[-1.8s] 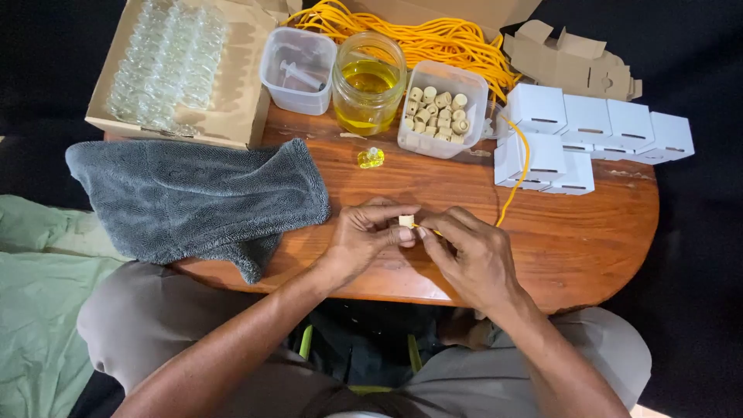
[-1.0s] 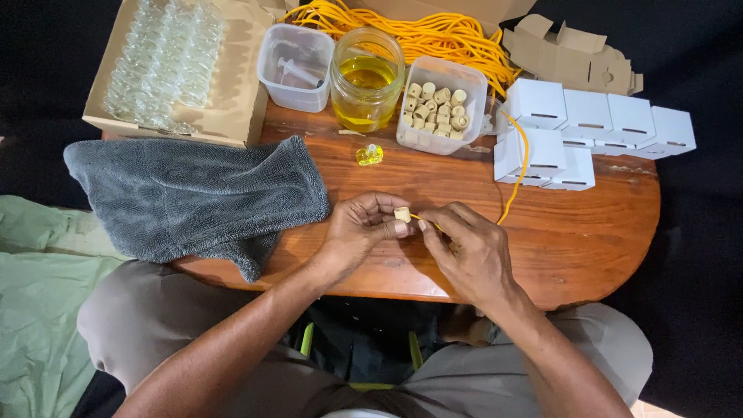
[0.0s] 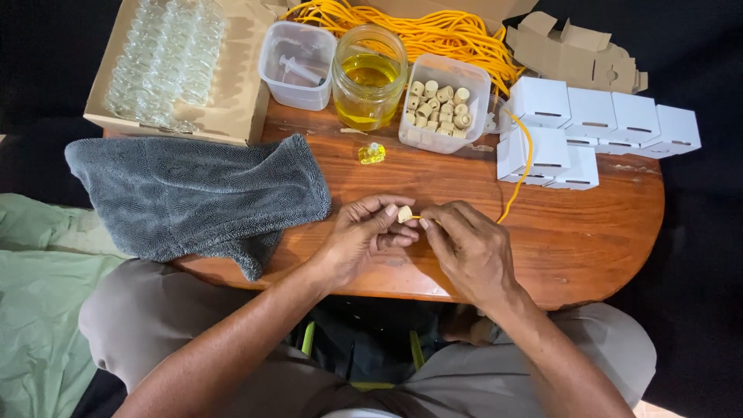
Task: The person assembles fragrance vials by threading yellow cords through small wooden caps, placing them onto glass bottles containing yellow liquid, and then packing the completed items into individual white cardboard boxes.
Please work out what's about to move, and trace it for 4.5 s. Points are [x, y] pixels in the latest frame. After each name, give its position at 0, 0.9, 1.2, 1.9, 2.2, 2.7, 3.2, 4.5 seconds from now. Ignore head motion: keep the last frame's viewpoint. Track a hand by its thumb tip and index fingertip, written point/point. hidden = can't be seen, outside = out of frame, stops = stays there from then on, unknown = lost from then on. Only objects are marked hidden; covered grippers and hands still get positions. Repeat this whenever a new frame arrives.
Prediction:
yellow cord: [517, 189] [514, 191] [514, 187] [516, 188] [510, 190] [470, 188] [466, 192] [459, 197]
left hand: [397, 205]/[412, 200] [408, 223]/[410, 201] [407, 219]/[411, 195] [404, 215]/[408, 196] [406, 216]/[411, 200] [400, 227]/[413, 207] [401, 227]/[411, 210] [395, 213]/[403, 194]
right hand: [430, 220]/[423, 217] [424, 228]/[419, 228] [423, 226]/[418, 221] [440, 210]/[426, 203] [425, 219]/[408, 216] [413, 221]/[404, 220] [457, 114]/[449, 98] [493, 160]/[489, 131]

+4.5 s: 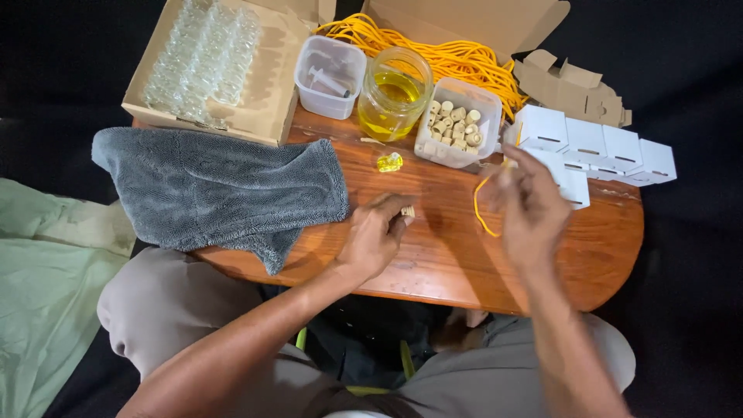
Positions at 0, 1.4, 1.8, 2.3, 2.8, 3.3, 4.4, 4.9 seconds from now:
small wooden cap: [407, 212] [416, 214] [417, 214] [421, 214] [421, 215] [422, 216] [429, 221] [427, 219]
left hand: [410, 217]/[419, 201] [415, 214]/[420, 203] [420, 221]/[421, 200] [426, 224]/[420, 202] [424, 223]/[420, 204] [425, 226]/[420, 205] [430, 228]/[432, 210] [430, 230]/[429, 207]
right hand: [508, 172]/[506, 147] [434, 226]/[428, 223] [434, 220]/[423, 214] [434, 220]/[430, 220] [433, 223]/[429, 226] [436, 225]/[433, 228] [439, 224]/[439, 225] [440, 220]/[438, 218]

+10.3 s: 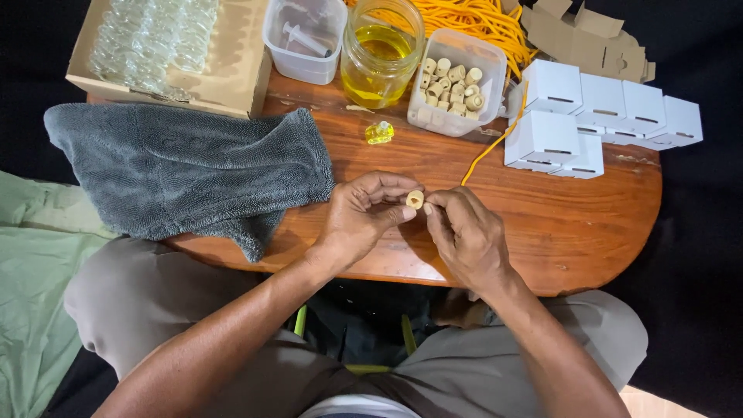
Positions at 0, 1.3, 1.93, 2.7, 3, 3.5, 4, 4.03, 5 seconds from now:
left hand: [418, 211]/[415, 179] [420, 209]/[420, 189] [415, 208]/[421, 190] [409, 196]/[415, 187] [407, 196]/[414, 190] [408, 196]/[411, 193] [417, 210]/[414, 192] stops

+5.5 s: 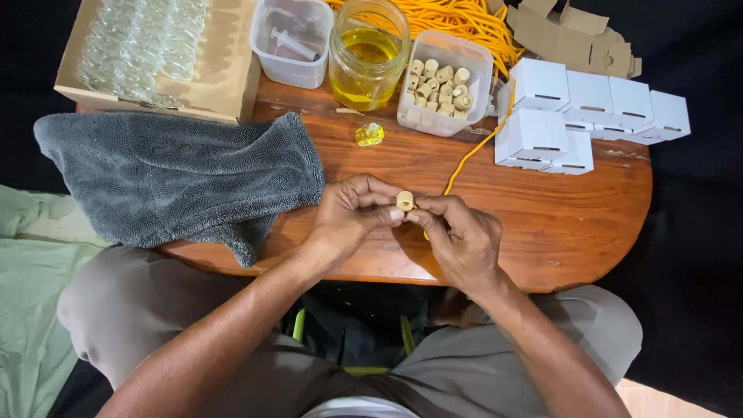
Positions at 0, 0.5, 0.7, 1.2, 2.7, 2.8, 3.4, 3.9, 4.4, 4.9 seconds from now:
small wooden cap: [405, 201] [405, 204] [403, 203] [408, 205] [383, 218] [383, 218] hidden hidden hidden hidden
yellow cord: [457, 171] [455, 172] [455, 172] [457, 173] [399, 212] [400, 213] [402, 232] [405, 224] [403, 202] [397, 212]
left hand: [409, 211]/[403, 189] [394, 203]/[405, 191] [395, 201]/[401, 192] [399, 206]/[398, 208] [353, 155]/[354, 150] [355, 157]/[358, 154] [402, 202]/[400, 199] [419, 238]/[416, 210] [377, 216]/[382, 222] [380, 221]/[388, 221]
right hand: [416, 208]/[420, 204] [411, 210]/[412, 198] [409, 211]/[408, 197] [406, 211]/[409, 197] [478, 200]/[477, 184] [479, 196]/[478, 192] [415, 222]/[411, 208] [424, 212]/[420, 217] [459, 188]/[456, 178] [422, 207]/[410, 206]

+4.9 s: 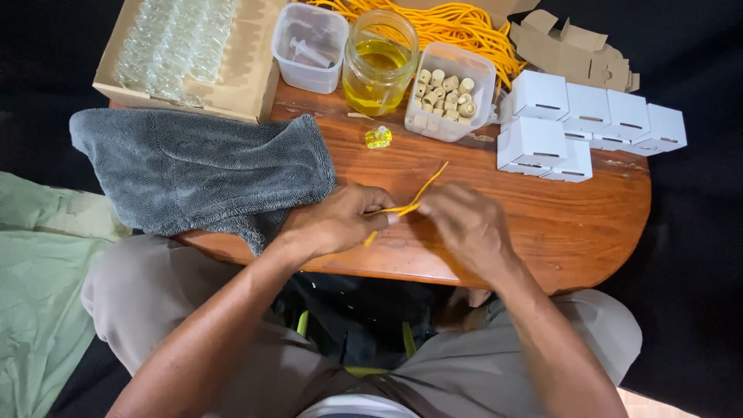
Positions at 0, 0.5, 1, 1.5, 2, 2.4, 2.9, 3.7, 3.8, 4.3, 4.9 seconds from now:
small wooden cap: hidden hidden hidden hidden hidden [302, 148] [325, 178] [359, 183] [363, 183] [382, 186] [406, 208]
yellow cord: [404, 209] [392, 203] [387, 195] [415, 170] [364, 190] [369, 180] [391, 192] [403, 195] [400, 191] [422, 187] [425, 180]
left hand: [387, 217]/[394, 218] [370, 212]/[374, 211] [364, 202]/[371, 197] [356, 172]/[359, 150] [315, 118]/[311, 150] [290, 105]/[310, 148] [329, 142]/[333, 176] [366, 179]/[355, 173] [357, 166]/[347, 164] [397, 187]/[397, 180] [407, 217]/[405, 165]
right hand: [427, 205]/[416, 204] [441, 187]/[429, 178] [431, 190]/[437, 196] [504, 178]/[486, 179] [438, 224]/[419, 231] [457, 212]/[441, 222] [471, 208]/[465, 219] [459, 207]/[457, 208] [460, 208]/[465, 211] [450, 198]/[448, 187] [419, 214]/[402, 200]

